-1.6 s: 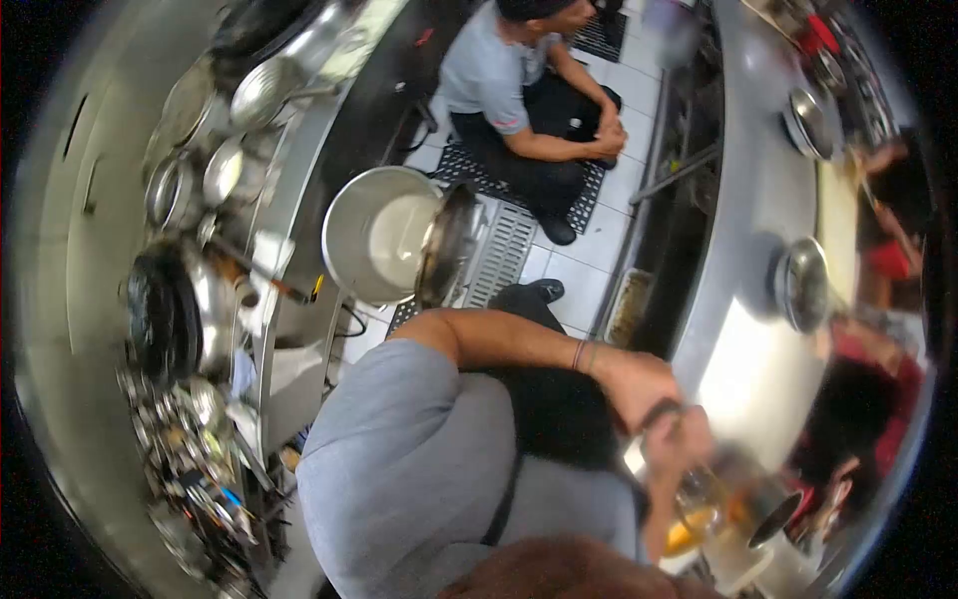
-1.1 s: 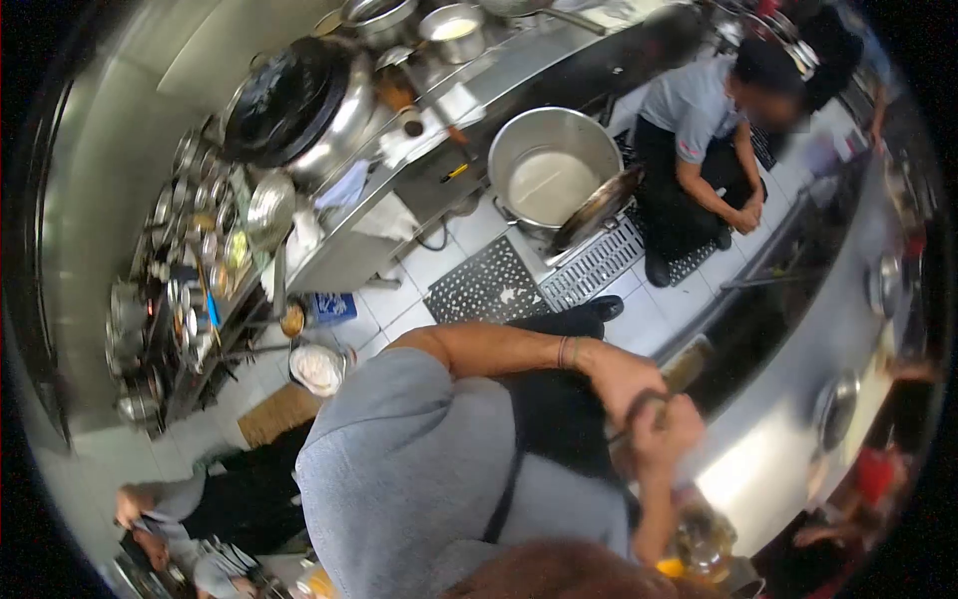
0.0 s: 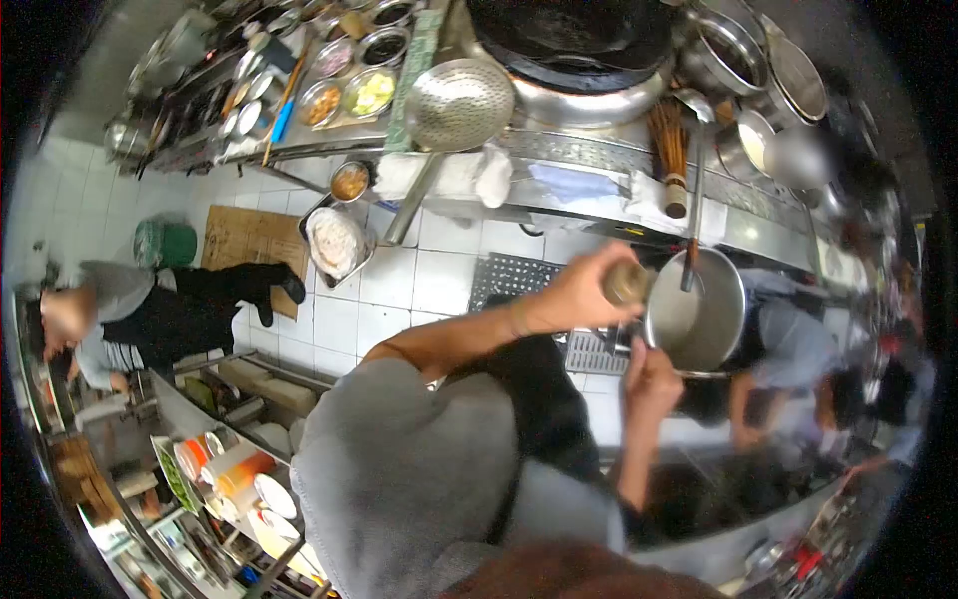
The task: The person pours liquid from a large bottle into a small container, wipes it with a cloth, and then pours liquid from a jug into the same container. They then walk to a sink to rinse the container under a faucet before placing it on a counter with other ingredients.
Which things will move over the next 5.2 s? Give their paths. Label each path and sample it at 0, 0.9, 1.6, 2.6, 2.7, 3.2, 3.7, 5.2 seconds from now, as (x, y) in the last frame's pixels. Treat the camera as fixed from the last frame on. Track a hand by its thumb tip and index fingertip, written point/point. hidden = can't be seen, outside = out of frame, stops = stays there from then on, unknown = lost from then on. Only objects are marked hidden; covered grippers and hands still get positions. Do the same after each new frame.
small oil dispenser bottle: (626, 283) (316, 45) hidden hidden hidden hidden hidden hidden
large clear oil bottle with yellow cap: hidden hidden hidden outside outside (639, 596) (717, 528) hidden
left hand: (636, 311)/(633, 267) (334, 40)/(318, 41) (363, 53)/(354, 49) (593, 563)/(594, 561) (579, 588)/(580, 587) (604, 585)/(610, 585) (704, 536)/(699, 531) (747, 507)/(749, 507)
right hand: (637, 341)/(644, 368) (554, 415)/(551, 420) (521, 423)/(513, 426) outside outside (624, 595)/(620, 591) (691, 556)/(681, 559) (676, 537)/(683, 554)

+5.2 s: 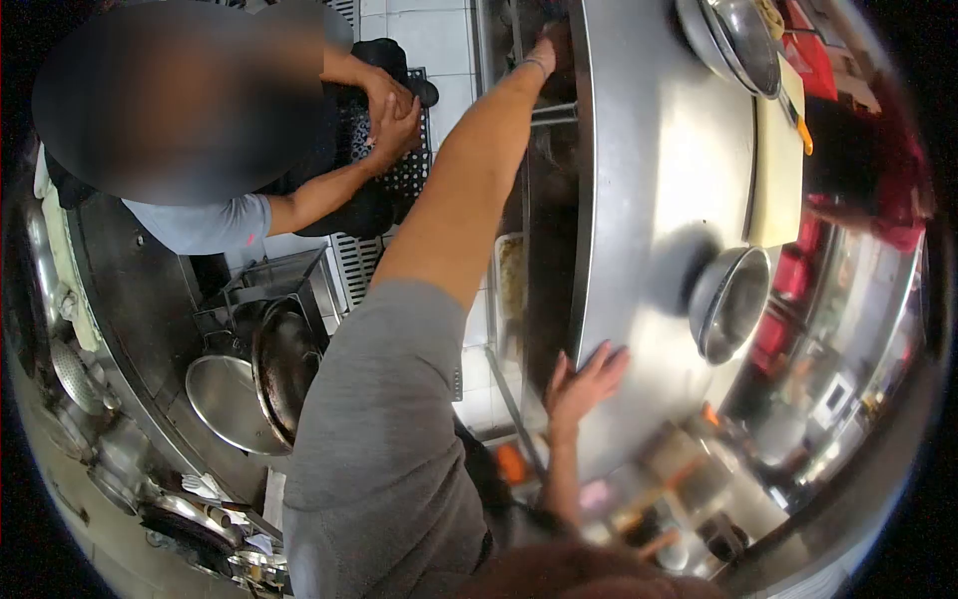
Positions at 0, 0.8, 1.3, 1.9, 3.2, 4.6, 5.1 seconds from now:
pink cloth: (594, 494) (594, 494) (582, 494) (604, 464) hidden hidden hidden
left hand: (573, 41)/(575, 29) (360, 349)/(358, 342) (335, 440)/(337, 445) (344, 445)/(344, 434) (377, 513)/(376, 507) (246, 564)/(249, 562) (245, 557)/(248, 558)
right hand: (565, 356)/(610, 342) (556, 391)/(597, 376) (571, 489)/(591, 490) (586, 473)/(600, 470) (455, 444)/(455, 433) (383, 491)/(386, 482) (385, 497)/(389, 486)

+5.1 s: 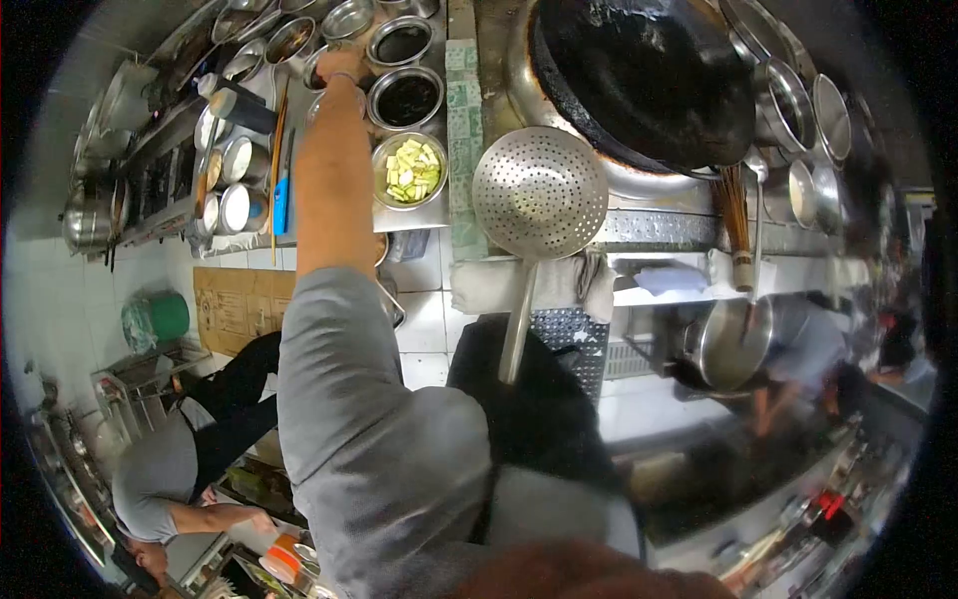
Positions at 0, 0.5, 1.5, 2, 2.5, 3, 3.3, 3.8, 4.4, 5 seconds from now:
small brownish squeeze bottle: hidden outside (669, 515) (639, 563) (652, 565) (694, 548) (695, 545) (685, 561) (673, 567) (672, 563)
squeeze bottle nozzle cap: hidden outside (697, 565) (652, 595) (663, 590) (701, 562) (708, 570) (696, 583) (684, 593) (683, 592)
left hand: (354, 54)/(341, 55) outside (674, 578)/(699, 558) (635, 592)/(654, 593) (645, 597)/(660, 593) (696, 562)/(705, 562) (699, 558)/(709, 557) (687, 575)/(697, 574) (672, 585)/(683, 581) (671, 579)/(682, 574)
right hand: (601, 436)/(600, 434) (586, 434)/(585, 428) (649, 535)/(663, 531) (638, 578)/(646, 578) (654, 572)/(655, 579) (711, 568)/(696, 583) (719, 559)/(701, 575) (706, 578)/(689, 585) (692, 588)/(677, 596) (678, 591)/(690, 590)

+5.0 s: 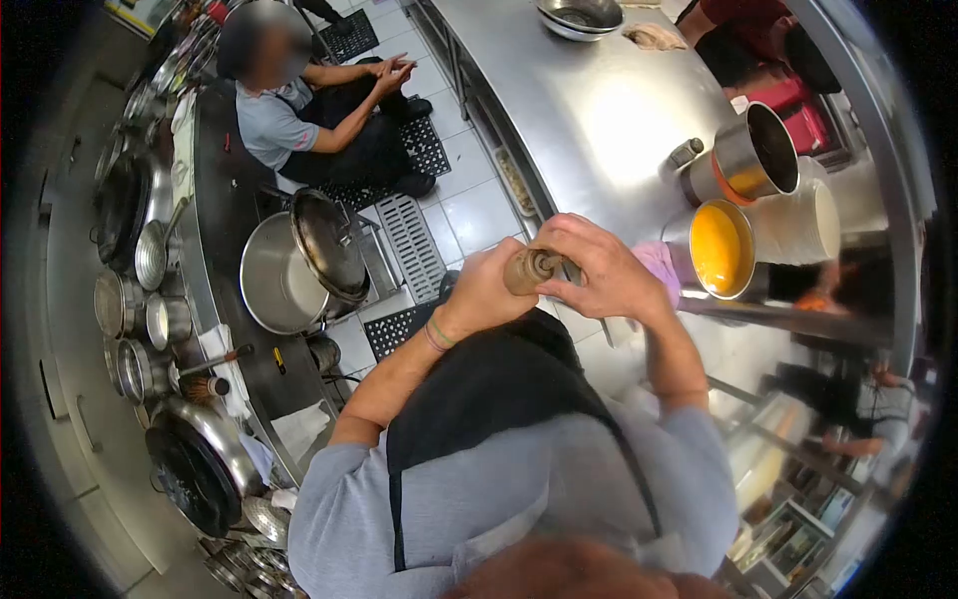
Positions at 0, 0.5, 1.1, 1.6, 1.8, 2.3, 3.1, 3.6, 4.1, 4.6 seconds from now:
small brownish squeeze bottle: (525, 271) (477, 277) (363, 282) (377, 274) (414, 267) (459, 240) (425, 178) (447, 192) (446, 195) (457, 211)
squeeze bottle nozzle cap: (548, 265) (506, 261) (401, 264) (408, 269) (464, 273) (650, 251) hidden hidden hidden hidden
left hand: (542, 286)/(527, 259) (492, 283)/(477, 259) (370, 286)/(357, 273) (380, 291)/(373, 257) (416, 283)/(415, 248) (473, 251)/(467, 224) (430, 185)/(423, 164) (452, 197)/(446, 182) (452, 200)/(447, 184) (460, 217)/(457, 202)
right hand: (544, 289)/(540, 248) (472, 270)/(481, 236) (348, 273)/(372, 269) (370, 282)/(376, 256) (439, 283)/(443, 254) (630, 249)/(647, 237) (486, 127)/(497, 120) (499, 83)/(528, 73) (481, 72)/(512, 61) (533, 109)/(566, 105)

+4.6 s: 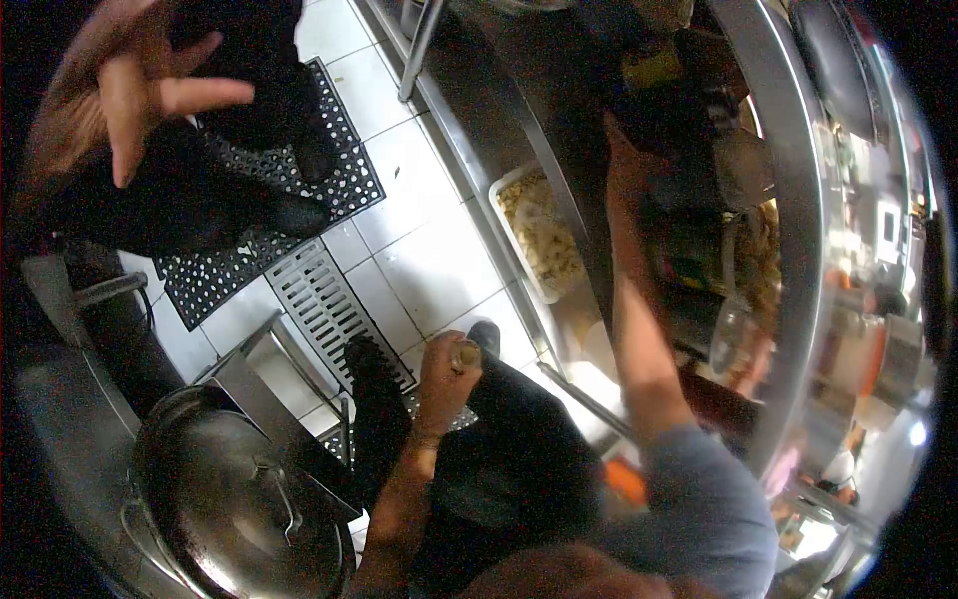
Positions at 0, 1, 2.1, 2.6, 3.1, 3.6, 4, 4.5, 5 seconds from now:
small brownish squeeze bottle: (465, 356) (452, 339) (330, 535) outside (829, 521) (829, 455) (830, 467) stops
plastic jug of dark liquid: hidden hidden (581, 427) outside (807, 549) (811, 548) (799, 536) (794, 547) (792, 546)
white jug cap: hidden hidden (628, 317) (828, 568) (834, 520) (834, 523) (825, 506) hidden hidden
left hand: (473, 367)/(461, 337) (457, 349)/(445, 318) (370, 533)/(332, 505) outside (813, 523)/(835, 497) (815, 464)/(835, 426) (820, 480)/(860, 445) (821, 545)/(834, 533) (819, 532)/(830, 520)
right hand: (599, 126)/(661, 133) outside (633, 409)/(664, 365) outside/(815, 583) (807, 546)/(820, 538) (805, 548)/(817, 544) (788, 551)/(793, 545) (798, 550)/(800, 543) (799, 546)/(802, 536)

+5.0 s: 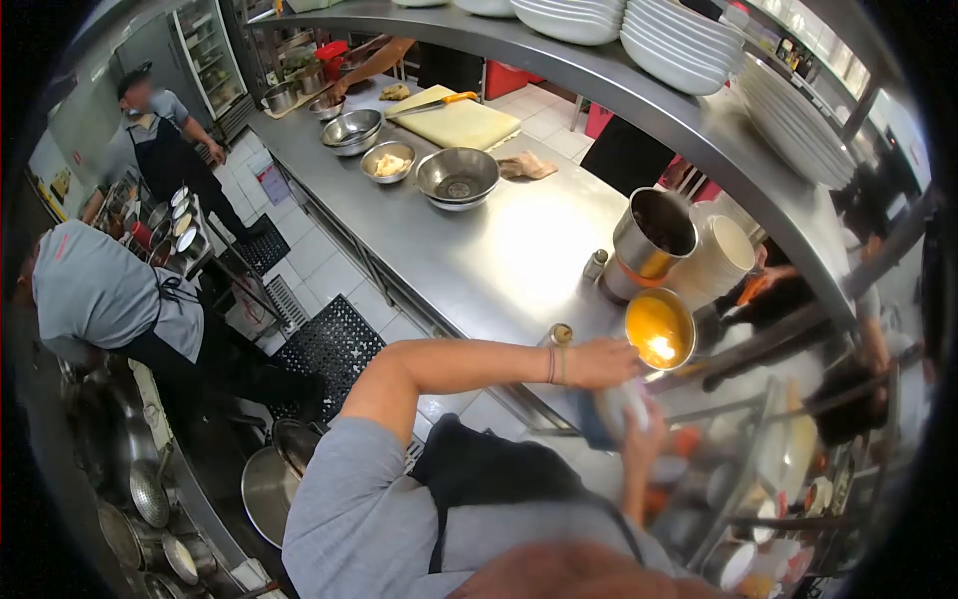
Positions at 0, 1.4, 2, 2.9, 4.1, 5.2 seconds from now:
plastic jug of dark liquid: (617, 412) (620, 402) (622, 402) (618, 409) (591, 361) (595, 350)
left hand: (616, 384)/(627, 371) (617, 366)/(607, 360) (607, 374)/(628, 359) (618, 387)/(635, 375) (539, 347)/(539, 325) (553, 361)/(566, 333)
right hand: (628, 410)/(636, 403) (625, 408)/(637, 400) (626, 406)/(637, 403) (621, 410)/(633, 403) (606, 364)/(615, 354) (599, 359)/(606, 345)

